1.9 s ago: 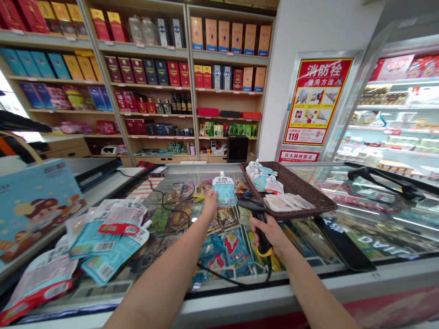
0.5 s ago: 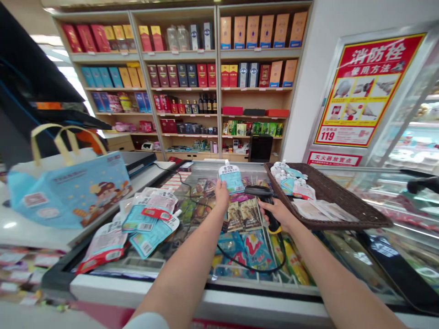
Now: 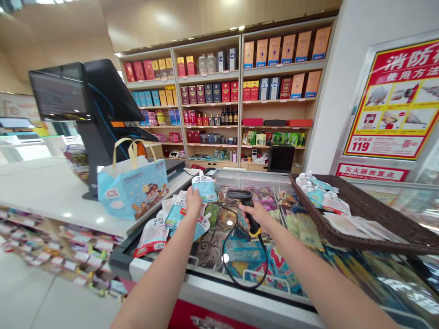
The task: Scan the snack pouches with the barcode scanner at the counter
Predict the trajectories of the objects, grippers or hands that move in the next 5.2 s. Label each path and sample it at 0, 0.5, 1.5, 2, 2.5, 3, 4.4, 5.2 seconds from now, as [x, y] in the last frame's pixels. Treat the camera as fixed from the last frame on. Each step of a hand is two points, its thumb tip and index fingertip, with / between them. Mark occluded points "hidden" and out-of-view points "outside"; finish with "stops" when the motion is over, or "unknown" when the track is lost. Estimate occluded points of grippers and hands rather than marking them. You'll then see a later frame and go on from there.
black and yellow barcode scanner: [246, 207] [219, 211] [308, 193] [319, 190] [311, 193] [297, 208] [281, 208] [238, 205]
blue and white spouted pouch: [204, 187] [185, 202] [177, 201] stops
red and white spouted pouch: [336, 206] [336, 206] [336, 206] [316, 187] [298, 170] [261, 187] [248, 184] [201, 200]
left hand: [196, 190]/[198, 185] [174, 202]/[172, 194] unknown
right hand: [237, 206]/[243, 211] [209, 212]/[215, 213] [297, 196]/[300, 201] [308, 193]/[311, 194] [300, 196]/[303, 198] [285, 208]/[291, 212] [270, 209]/[277, 215] [228, 207]/[234, 209]

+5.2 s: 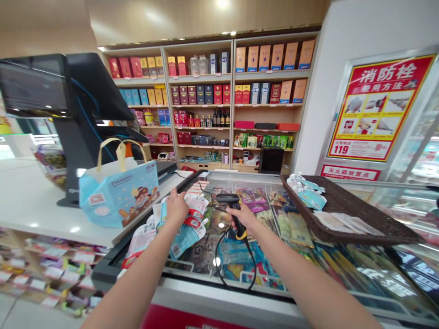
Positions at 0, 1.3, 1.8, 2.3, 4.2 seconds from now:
black and yellow barcode scanner: [234, 207] [301, 194] [311, 192] [331, 192] [322, 214]
red and white spouted pouch: [195, 203] [208, 205] stops
left hand: [182, 203]/[187, 193] [305, 194]/[296, 184] unknown
right hand: [224, 209]/[229, 211] [293, 198]/[293, 200] [301, 196]/[303, 199] [320, 193]/[323, 197] [311, 214]/[313, 217]

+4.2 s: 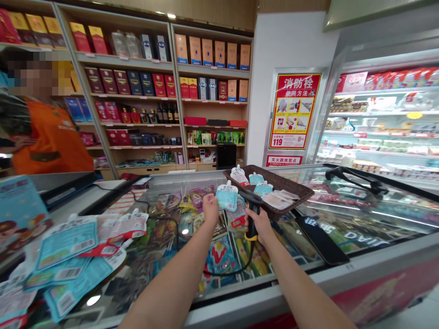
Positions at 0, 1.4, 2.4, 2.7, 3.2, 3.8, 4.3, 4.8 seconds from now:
black and yellow barcode scanner: [253, 206] [245, 213] [159, 225] [186, 214] [252, 201] [252, 202] [247, 209] [246, 210]
blue and white spouted pouch: hidden [216, 190] [113, 227] stops
red and white spouted pouch: [237, 216] [237, 216] [237, 216] [237, 216] [238, 209] [236, 207] [217, 195] [216, 196]
right hand: [244, 208]/[248, 210] [235, 216]/[240, 217] [143, 234]/[154, 231] [175, 220]/[184, 222] [242, 205]/[245, 206] [242, 205]/[247, 206] [238, 213]/[243, 214] [238, 215]/[244, 220]

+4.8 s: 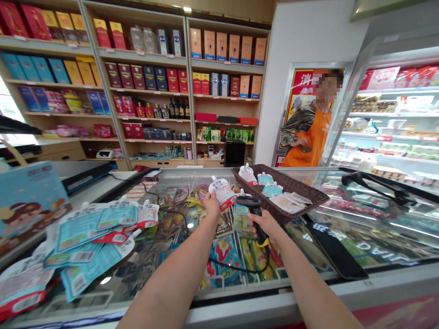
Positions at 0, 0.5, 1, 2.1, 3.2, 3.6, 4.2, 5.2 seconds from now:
black and yellow barcode scanner: [254, 209] [254, 211] [225, 210] [189, 210] [257, 201] [256, 207] [254, 206] [171, 224]
red and white spouted pouch: [223, 193] [224, 195] [194, 194] [110, 217] stops
blue and white spouted pouch: [241, 207] [241, 207] [241, 207] [241, 207] [233, 188] [226, 184] [225, 185] [114, 228]
left hand: [214, 188]/[216, 190] [215, 189]/[217, 193] [191, 186]/[191, 191] [156, 199]/[157, 189] [224, 189]/[224, 189] [218, 186]/[218, 187] [218, 187]/[219, 187] [119, 219]/[124, 217]
right hand: [245, 214]/[251, 219] [245, 216]/[251, 221] [215, 214]/[222, 219] [177, 217]/[185, 217] [248, 205]/[251, 207] [246, 210]/[252, 211] [245, 212]/[252, 213] [158, 236]/[168, 232]

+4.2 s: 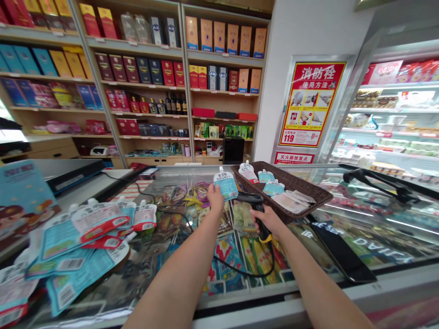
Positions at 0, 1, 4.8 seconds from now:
black and yellow barcode scanner: [257, 206] [169, 227] [260, 190]
blue and white spouted pouch: [226, 185] [107, 232] [104, 279]
bunch of clear snack packets: [292, 201] [292, 201] [247, 213]
left hand: [218, 185]/[219, 185] [112, 221]/[117, 219] [239, 191]/[231, 192]
right hand: [247, 212]/[253, 213] [154, 240]/[165, 235] [252, 194]/[255, 195]

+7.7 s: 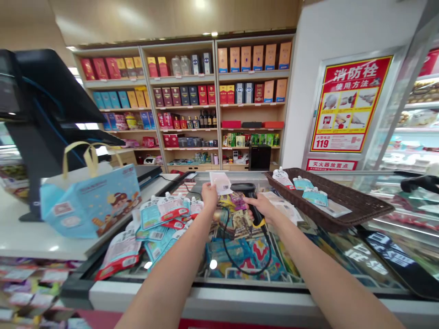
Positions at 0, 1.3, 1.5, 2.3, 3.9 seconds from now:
black and yellow barcode scanner: [250, 196] [266, 194] [283, 191] [289, 194] [244, 198]
clear flat snack packet: [220, 182] [172, 201] stops
clear flat snack packet: [278, 205] [278, 205] [276, 194] [272, 188] [215, 185]
left hand: [215, 185]/[214, 183] [253, 202]/[255, 201] [271, 206]/[266, 203] [251, 186]/[247, 187] [210, 189]/[210, 185]
right hand: [242, 198]/[249, 202] [256, 197]/[262, 199] [272, 194]/[277, 195] [280, 194]/[284, 198] [235, 202]/[240, 205]

